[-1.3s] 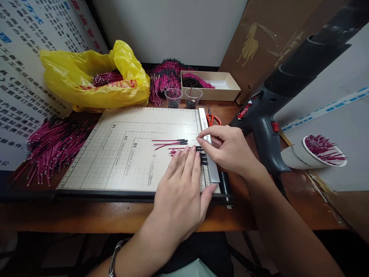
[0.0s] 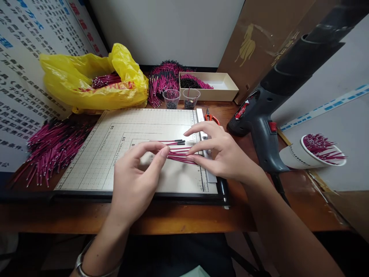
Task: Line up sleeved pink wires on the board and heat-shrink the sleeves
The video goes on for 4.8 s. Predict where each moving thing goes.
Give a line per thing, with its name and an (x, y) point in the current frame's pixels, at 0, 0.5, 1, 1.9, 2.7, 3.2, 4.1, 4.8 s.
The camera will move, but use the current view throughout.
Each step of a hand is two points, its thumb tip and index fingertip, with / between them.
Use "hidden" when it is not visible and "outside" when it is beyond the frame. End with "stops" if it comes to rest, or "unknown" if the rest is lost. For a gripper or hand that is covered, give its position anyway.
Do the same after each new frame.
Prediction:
left hand: (167, 146)/(168, 151) (182, 150)/(183, 152) (179, 156)/(185, 153) (180, 155)/(186, 153) (182, 154)/(187, 150) (180, 154)/(184, 151) (181, 152)/(187, 153) (156, 150)/(158, 149)
right hand: (188, 154)/(187, 160) (186, 154)/(184, 159) (183, 157)/(181, 160) (184, 152)/(185, 155) (184, 152)/(185, 154) (186, 152)/(186, 157) (190, 154)/(191, 161) (193, 162)/(195, 169)

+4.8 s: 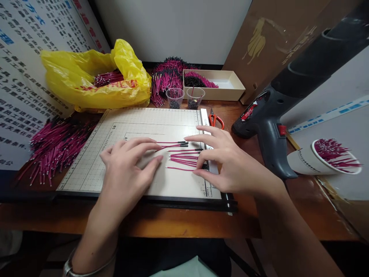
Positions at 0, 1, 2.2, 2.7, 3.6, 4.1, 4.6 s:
left hand: (158, 152)/(161, 151) (167, 146)/(170, 151) (163, 137)/(166, 140) (175, 147)/(180, 150) (178, 157)/(180, 167) (181, 161)/(183, 170) (170, 150)/(176, 155)
right hand: (196, 166)/(198, 172) (195, 144)/(191, 147) (193, 144)/(189, 148) (195, 145)/(192, 151) (197, 154)/(195, 159) (198, 159)/(196, 164) (199, 150)/(195, 155)

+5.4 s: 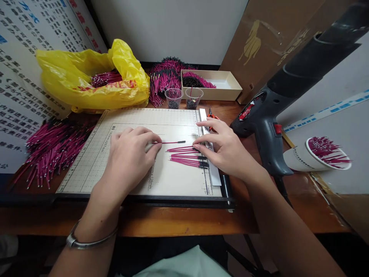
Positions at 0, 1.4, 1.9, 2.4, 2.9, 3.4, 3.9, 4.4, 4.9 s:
single pink wire with black sleeve: (171, 142) (183, 145) (184, 145) (184, 145) (184, 145) (185, 145) hidden hidden hidden
left hand: (158, 142)/(159, 146) (168, 149)/(167, 154) (167, 150)/(168, 155) (170, 150)/(170, 152) (173, 153)/(176, 159) (169, 152)/(173, 148) (178, 158)/(182, 144) (200, 175)/(189, 143) (209, 189)/(197, 154)
right hand: (195, 144)/(192, 147) (196, 144)/(194, 146) (194, 149)/(194, 153) (194, 147)/(195, 152) (194, 148)/(194, 153) (195, 147)/(195, 152) (196, 145)/(193, 147) (198, 146)/(197, 149) (199, 146)/(199, 149)

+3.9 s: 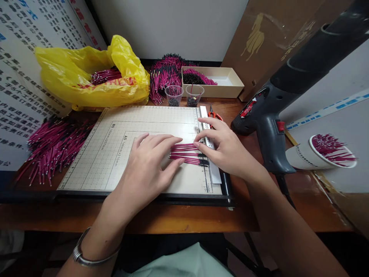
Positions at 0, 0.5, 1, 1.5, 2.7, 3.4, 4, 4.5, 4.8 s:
bunch of pink wires with black sleeves: (188, 154) (191, 155) (193, 156) (194, 155) (193, 154) (194, 155) stops
left hand: (178, 156)/(182, 142) (200, 172)/(189, 141) (209, 187)/(197, 151) (210, 185)/(195, 149) (207, 179)/(191, 146) (206, 181)/(193, 149) (207, 185)/(195, 150) stops
right hand: (196, 143)/(194, 145) (198, 144)/(197, 146) (200, 143)/(200, 147) (201, 154)/(196, 146) (199, 156)/(197, 150) (199, 157)/(197, 149) (196, 158)/(193, 149) (194, 162)/(191, 148) (197, 156)/(191, 146)

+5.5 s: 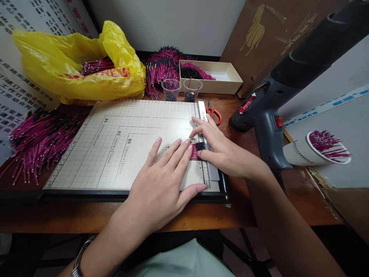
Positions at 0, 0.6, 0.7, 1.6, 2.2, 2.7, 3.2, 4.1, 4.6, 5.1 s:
bunch of pink wires with black sleeves: (193, 152) (193, 152) (194, 152) (194, 152) (195, 152) (176, 141) (173, 135) (173, 135) (172, 134) (167, 134)
left hand: (206, 182)/(193, 147) (206, 182)/(192, 147) (206, 181)/(192, 146) (206, 181)/(193, 146) (222, 189)/(199, 145) (196, 170)/(181, 133) (188, 159)/(177, 127) (171, 138)/(170, 144) (171, 139)/(170, 145) (167, 164)/(167, 169)
right hand: (197, 154)/(189, 142) (194, 143)/(191, 137) (194, 143)/(192, 137) (198, 143)/(202, 146) (200, 133)/(199, 136) (196, 134)/(195, 138) (195, 136)/(193, 139) (195, 137)/(192, 138) (194, 138)/(192, 138) (197, 176)/(187, 165)

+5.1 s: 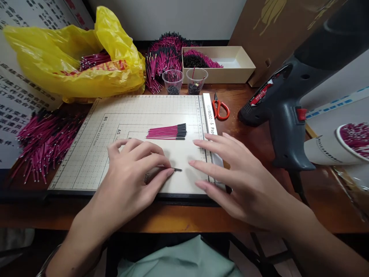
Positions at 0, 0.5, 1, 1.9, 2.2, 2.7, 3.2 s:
single pink wire with black sleeve: (167, 169) (170, 173) (173, 173) (173, 174) (172, 174) stops
left hand: (168, 164)/(169, 170) (169, 170)/(171, 174) (168, 172)/(170, 176) (170, 172)/(169, 176) (171, 172)/(170, 175) (171, 172)/(171, 177) (173, 175)/(172, 179)
right hand: (200, 178)/(190, 166) (188, 211)/(190, 177) (183, 214)/(188, 177) (191, 212)/(191, 183) (199, 184)/(200, 170) (203, 206)/(198, 176) (205, 217)/(193, 179)

